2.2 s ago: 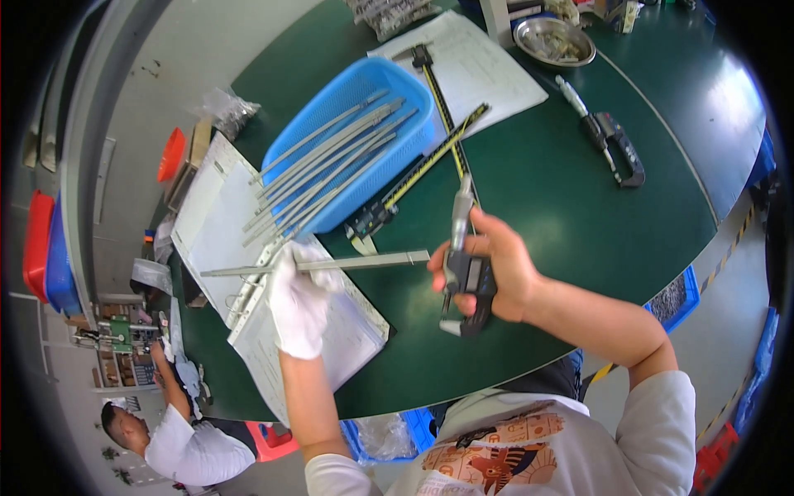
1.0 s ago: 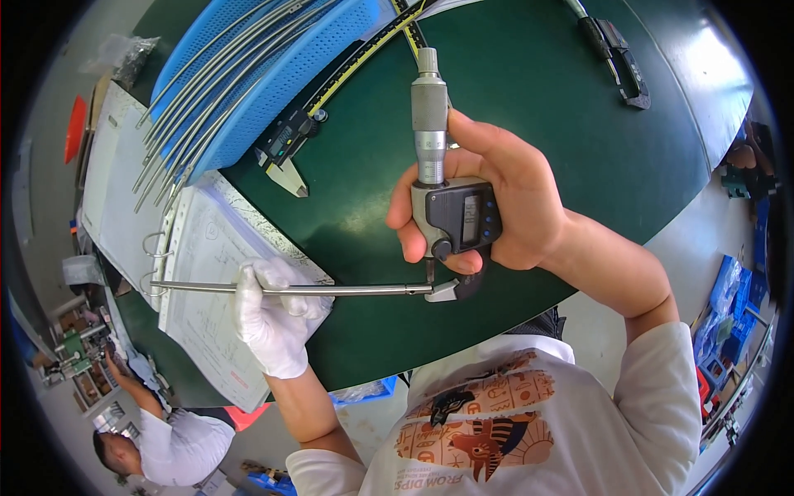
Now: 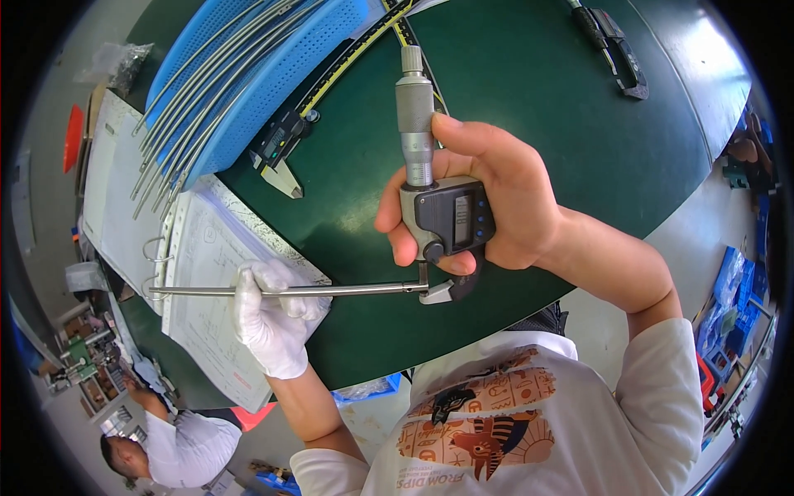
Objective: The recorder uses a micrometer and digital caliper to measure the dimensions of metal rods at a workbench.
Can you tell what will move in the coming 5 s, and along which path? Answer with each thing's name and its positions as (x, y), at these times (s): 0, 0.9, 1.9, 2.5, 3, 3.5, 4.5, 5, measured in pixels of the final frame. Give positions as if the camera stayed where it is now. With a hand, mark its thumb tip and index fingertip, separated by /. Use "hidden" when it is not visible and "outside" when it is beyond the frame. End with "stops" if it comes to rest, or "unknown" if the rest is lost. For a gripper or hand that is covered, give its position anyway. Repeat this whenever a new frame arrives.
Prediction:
long steel rod: (289, 291) (292, 292) (297, 294) (300, 296) (311, 296) (326, 298) (334, 297) (336, 300)
left hand: (242, 276)/(272, 290) (243, 275)/(273, 287) (244, 273)/(285, 286) (248, 274)/(289, 292) (267, 277)/(307, 293) (285, 279)/(328, 292) (300, 279)/(342, 292) (268, 283)/(330, 299)
right hand: (437, 115)/(390, 226) (439, 116)/(388, 231) (435, 119)/(386, 236) (438, 111)/(385, 241) (438, 115)/(390, 242) (435, 122)/(389, 240) (436, 123)/(390, 244) (431, 119)/(381, 244)

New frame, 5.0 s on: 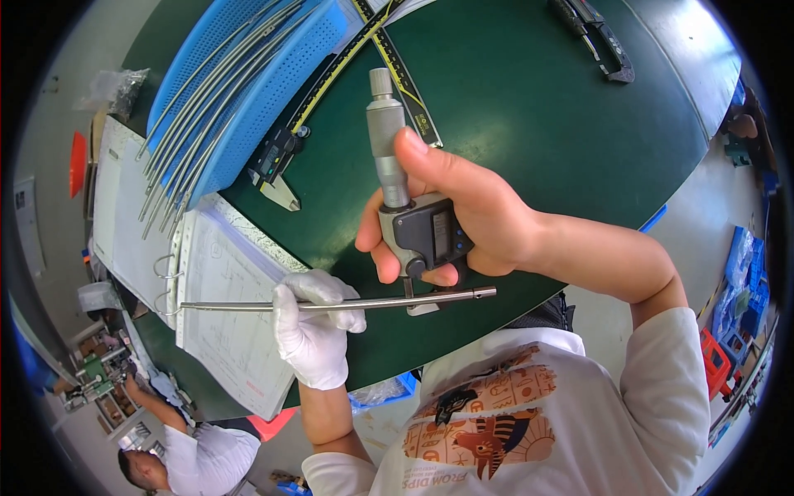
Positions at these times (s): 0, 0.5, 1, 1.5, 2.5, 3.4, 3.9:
long steel rod: (335, 305) (348, 304) (350, 307) (364, 306) (381, 306) (403, 304) (404, 302)
left hand: (270, 292)/(329, 304) (283, 287)/(344, 301) (282, 293)/(342, 305) (305, 294)/(369, 302) (263, 299)/(333, 309) (290, 293)/(359, 302) (290, 291)/(357, 300)

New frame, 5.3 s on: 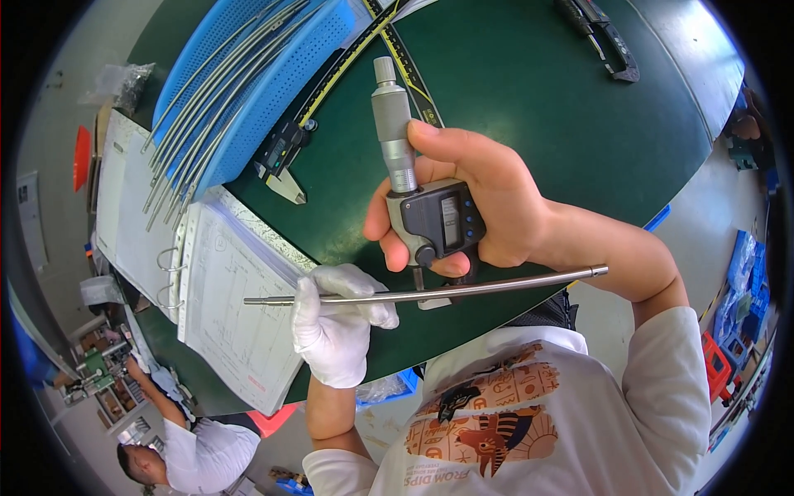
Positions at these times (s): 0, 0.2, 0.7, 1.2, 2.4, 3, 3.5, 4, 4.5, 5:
long steel rod: (427, 294) (430, 293) (437, 293) (445, 290) (467, 288) (481, 284) (486, 282) (491, 282) (504, 280) (505, 282)
left hand: (289, 282)/(360, 296) (291, 281)/(363, 298) (280, 282)/(345, 297) (288, 278)/(361, 296) (280, 274)/(350, 290) (296, 276)/(363, 300) (298, 276)/(370, 300) (305, 274)/(377, 295) (320, 274)/(391, 296) (315, 280)/(382, 299)

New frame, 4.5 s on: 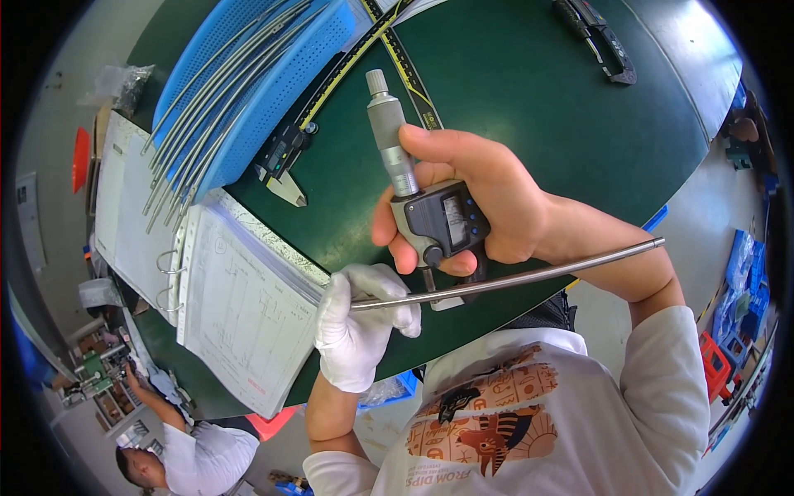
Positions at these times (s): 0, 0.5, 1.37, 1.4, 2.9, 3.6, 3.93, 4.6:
gray digital micrometer: (427, 208) (426, 208) (432, 211) (431, 211) (430, 223) (425, 224) stops
long steel rod: (504, 281) (504, 283) (527, 277) (527, 277) (536, 280) (537, 283) (537, 282) (543, 281)
left hand: (320, 276)/(391, 298) (315, 283)/(382, 302) (366, 302)/(407, 324) (366, 300)/(408, 323) (384, 295)/(420, 315) (384, 290)/(419, 316) (383, 297)/(413, 317) (394, 288)/(421, 311)
right hand: (410, 125)/(389, 240) (407, 128)/(391, 243) (403, 130)/(398, 253) (405, 130)/(397, 252) (400, 147)/(394, 262) (404, 142)/(387, 259) (396, 149)/(391, 264) (400, 147)/(387, 259)

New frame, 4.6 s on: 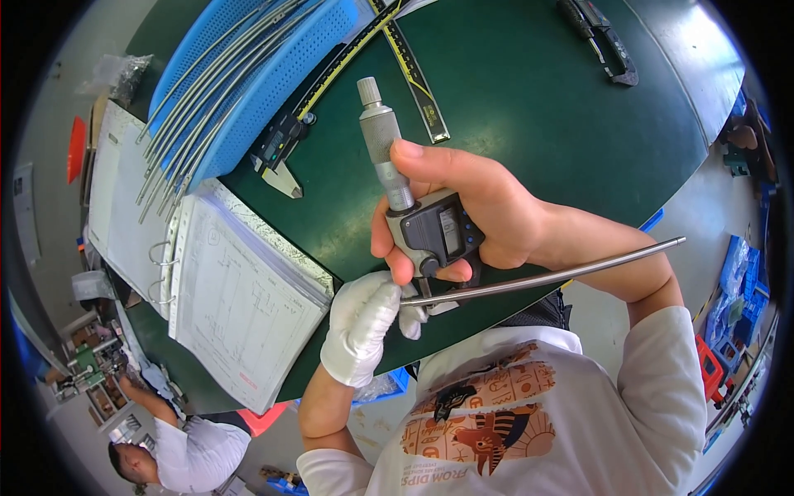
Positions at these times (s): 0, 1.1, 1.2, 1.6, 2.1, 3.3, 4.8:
gray digital micrometer: (422, 221) (421, 235) (422, 235) (419, 231) (421, 236) (463, 182) (403, 229)
left hand: (390, 283)/(416, 307) (403, 289)/(418, 306) (402, 290)/(414, 310) (405, 285)/(416, 307) (409, 292)/(415, 312) (487, 281)/(488, 293) (137, 181)/(164, 187)
right hand: (400, 139)/(384, 253) (394, 148)/(384, 261) (396, 146)/(384, 263) (406, 137)/(382, 256) (399, 153)/(385, 266) (476, 97)/(457, 205) (427, 123)/(397, 206)

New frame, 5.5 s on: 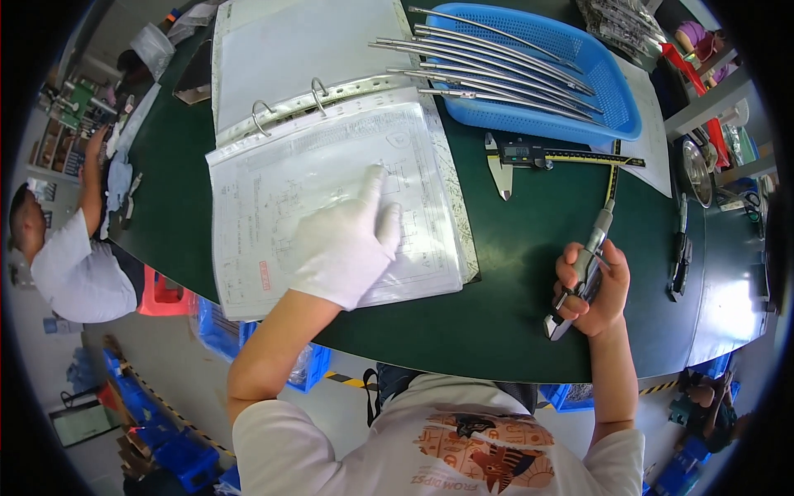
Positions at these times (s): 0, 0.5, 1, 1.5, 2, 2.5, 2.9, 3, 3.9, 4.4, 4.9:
gray digital micrometer: (583, 275) (590, 276) (645, 263) (631, 251) (627, 232) (643, 240) (645, 250) stops
long steel rod: (502, 32) (502, 32) (502, 32) (502, 32) (522, 42) outside (504, 154) (498, 156) (424, 336) (401, 364) (403, 363)
left hand: (393, 215)/(380, 175) (413, 265)/(403, 265) (316, 192)/(325, 193) (387, 19)/(369, 10) (477, 32)/(475, 29) outside (454, 95)/(479, 79) (466, 109)/(484, 93) (493, 318)/(518, 329) (505, 333)/(513, 344) (495, 332)/(504, 334)
right hand: (612, 240)/(574, 257) (630, 256)/(584, 257) (655, 241)/(648, 234) (632, 242)/(645, 242) (629, 239)/(639, 241) (643, 242)/(657, 227) (524, 302)/(529, 287) (517, 305)/(520, 294) (568, 306)/(557, 311) (547, 312)/(552, 317) (533, 326)/(547, 307)

